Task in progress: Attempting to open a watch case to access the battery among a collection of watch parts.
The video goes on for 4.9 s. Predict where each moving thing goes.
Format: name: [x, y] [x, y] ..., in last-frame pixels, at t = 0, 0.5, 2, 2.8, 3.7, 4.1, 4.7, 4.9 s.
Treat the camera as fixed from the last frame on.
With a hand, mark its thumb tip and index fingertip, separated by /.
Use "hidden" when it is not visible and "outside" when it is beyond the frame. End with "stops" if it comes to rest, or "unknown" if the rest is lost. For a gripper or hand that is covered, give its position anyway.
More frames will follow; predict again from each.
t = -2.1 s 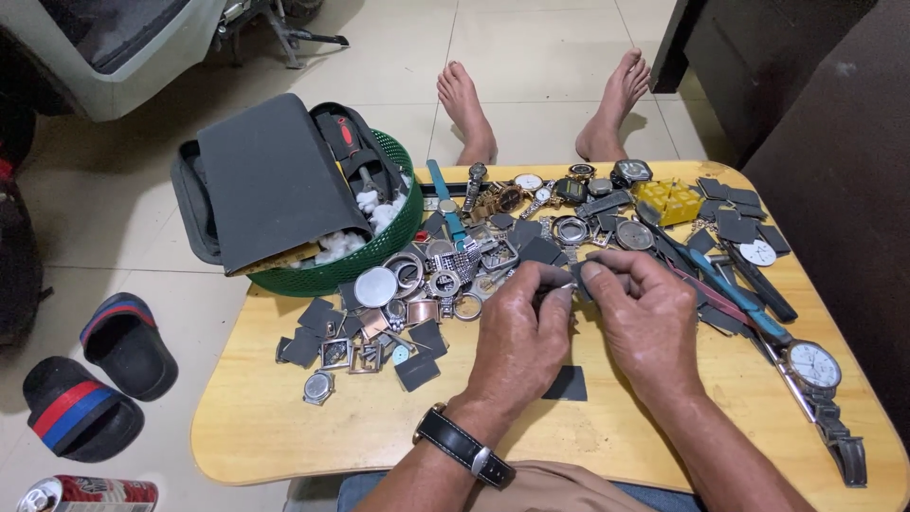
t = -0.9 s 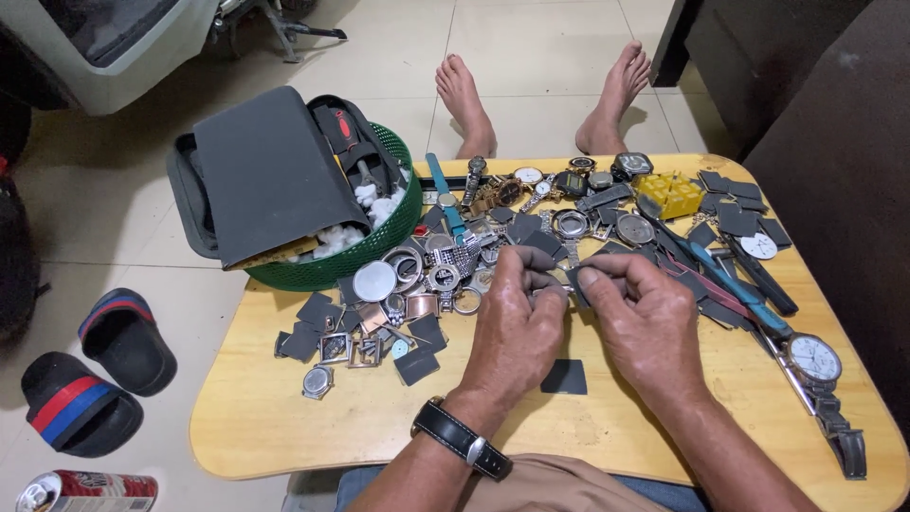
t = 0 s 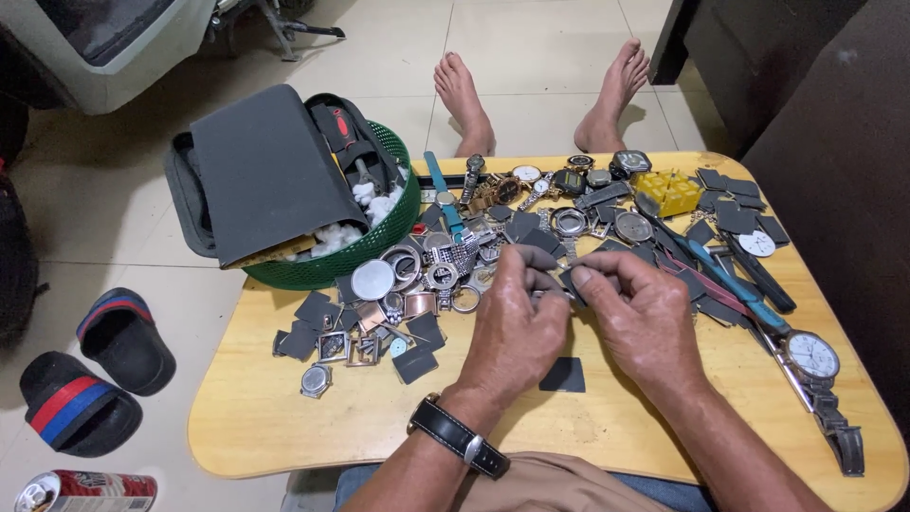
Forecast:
round silver watch case: [559, 287] [566, 283] [578, 290] [583, 285] [577, 287] [582, 284] [574, 284] [575, 285]
small dark gray sandpaper piece: [572, 282] [577, 286] [612, 264] [625, 264] hidden hidden [594, 290] [595, 288]
left hand: [546, 300]/[550, 262] [555, 295]/[556, 261] [553, 280]/[560, 269] [567, 284]/[562, 263] [553, 276]/[558, 269] stops
right hand: [580, 276]/[578, 264] [580, 276]/[581, 265] [588, 259]/[601, 244] [603, 248]/[614, 238] [589, 256]/[598, 243] [596, 254]/[607, 242] [592, 264]/[599, 249] [592, 260]/[598, 241]

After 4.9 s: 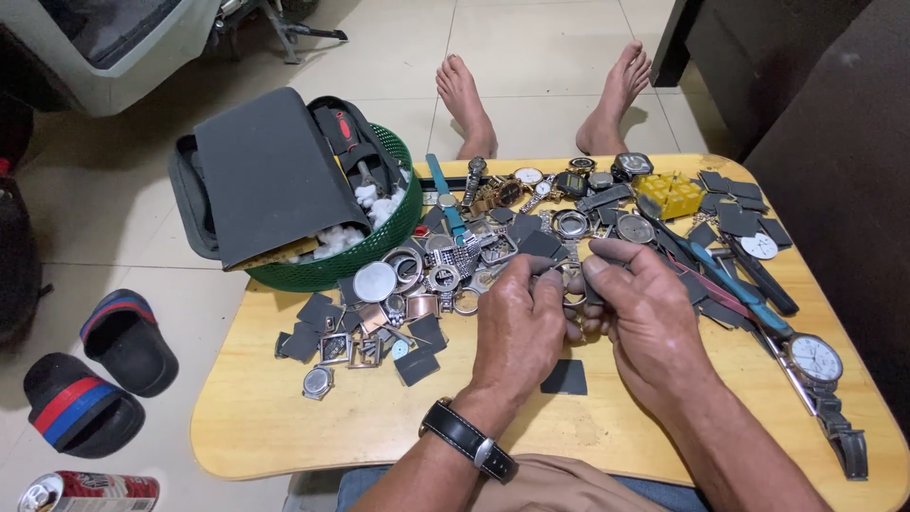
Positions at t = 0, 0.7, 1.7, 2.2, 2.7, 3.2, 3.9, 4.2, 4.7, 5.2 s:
small dark gray sandpaper piece: [593, 289] [582, 280] [590, 283] [600, 264] [600, 263] [574, 283] hidden hidden hidden hidden

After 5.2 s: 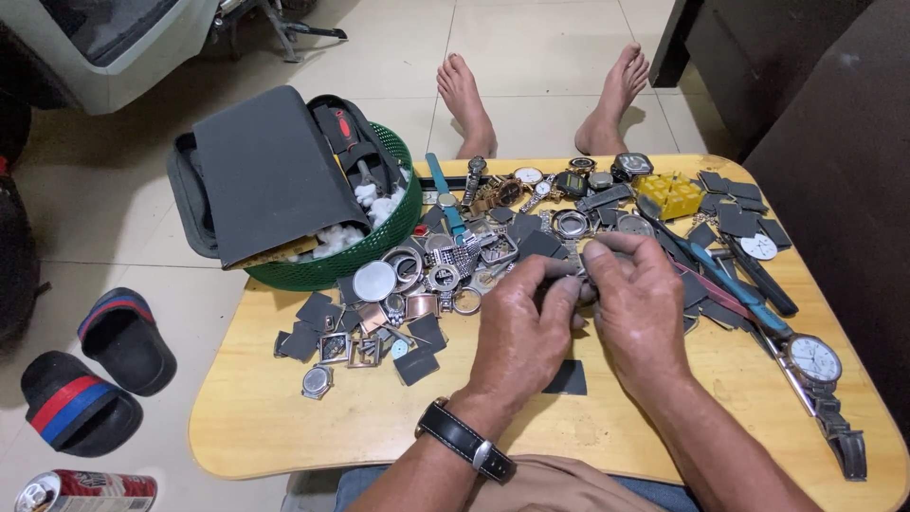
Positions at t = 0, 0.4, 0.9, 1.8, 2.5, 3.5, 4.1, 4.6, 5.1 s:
left hand: [568, 282]/[578, 273] [554, 276]/[562, 271] [555, 278]/[563, 272] [554, 275]/[563, 269] [545, 271]/[556, 270] [544, 273]/[553, 268] [549, 271]/[562, 267] [557, 276]/[567, 274] [546, 280]/[553, 281]
right hand: [593, 247]/[597, 236] [584, 255]/[588, 245] [593, 256]/[589, 243] [587, 262]/[592, 248] [588, 269]/[598, 245] [584, 265]/[597, 248] [587, 257]/[591, 242] [583, 254]/[589, 247] [581, 263]/[588, 249]

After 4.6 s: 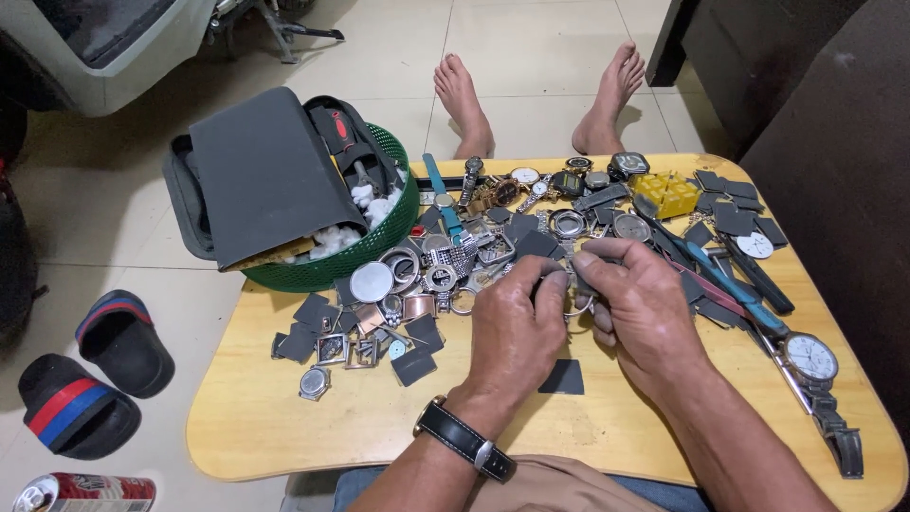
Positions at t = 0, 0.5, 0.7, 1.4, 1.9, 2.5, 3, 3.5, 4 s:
small dark gray sandpaper piece: [583, 280] [578, 284] [573, 297] [578, 298] [588, 280] [579, 293] [579, 278] [567, 300] [580, 273]
left hand: [555, 277]/[566, 275] [545, 281]/[552, 282] [539, 275]/[539, 257] [549, 274]/[555, 278] [552, 275]/[561, 282] [543, 279]/[558, 278] [540, 275]/[554, 275] stops
right hand: [582, 255]/[588, 248] [580, 264]/[587, 250] [575, 275]/[586, 258] [582, 272]/[593, 253] [595, 255]/[605, 244] [586, 269]/[597, 251] [585, 256]/[594, 245] [571, 274]/[587, 252] [582, 248]/[587, 244]

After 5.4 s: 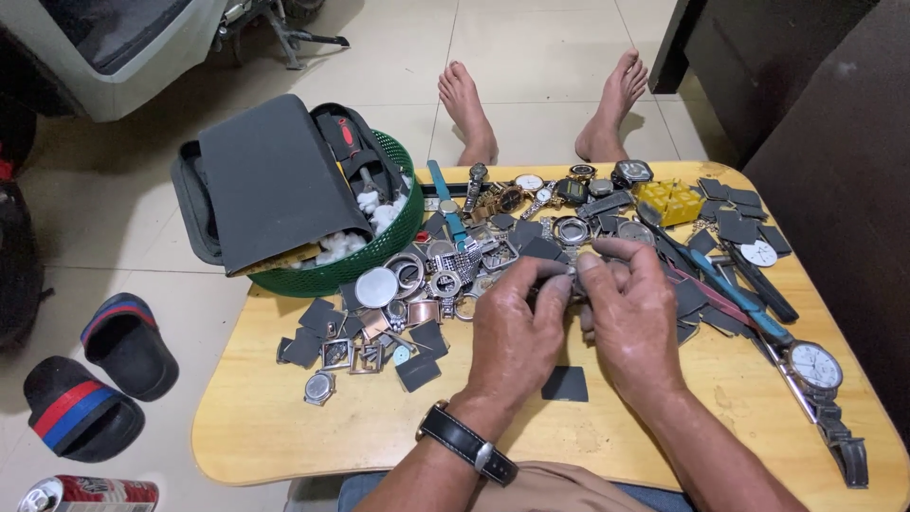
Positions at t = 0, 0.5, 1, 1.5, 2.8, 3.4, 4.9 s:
round silver watch case: [576, 284] [585, 294] [558, 290] [570, 292] [572, 291] [567, 291] [562, 291]
left hand: [557, 279]/[568, 274] [569, 285]/[576, 278] [534, 275]/[545, 272] [547, 284]/[558, 279] [545, 286]/[560, 286] stops
right hand: [587, 262]/[596, 248] [590, 254]/[597, 243] [574, 271]/[586, 247] [589, 263]/[596, 250] [584, 264]/[592, 256] [574, 270]/[583, 261] [574, 277]/[573, 260]

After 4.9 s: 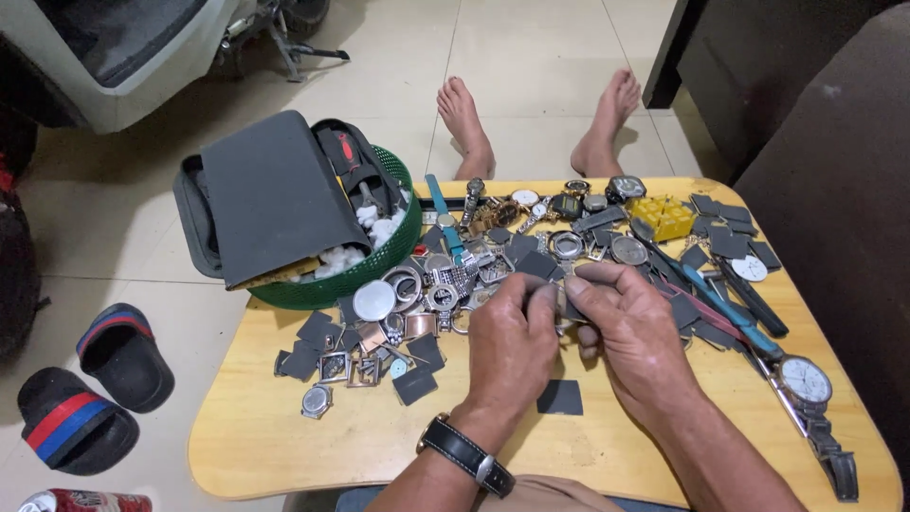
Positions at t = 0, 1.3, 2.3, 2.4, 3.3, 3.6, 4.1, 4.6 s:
left hand: [551, 296]/[555, 301] [543, 296]/[551, 298] [540, 288]/[543, 293] [539, 287]/[542, 292] [552, 280]/[558, 293] [550, 280]/[554, 294] [535, 283]/[547, 288] [549, 290]/[555, 296]
right hand: [575, 291]/[574, 274] [580, 283]/[590, 272] [586, 279]/[590, 273] [585, 279]/[589, 275] [588, 269]/[592, 263] [592, 270]/[595, 263] [573, 284]/[584, 265] [589, 271]/[596, 259]

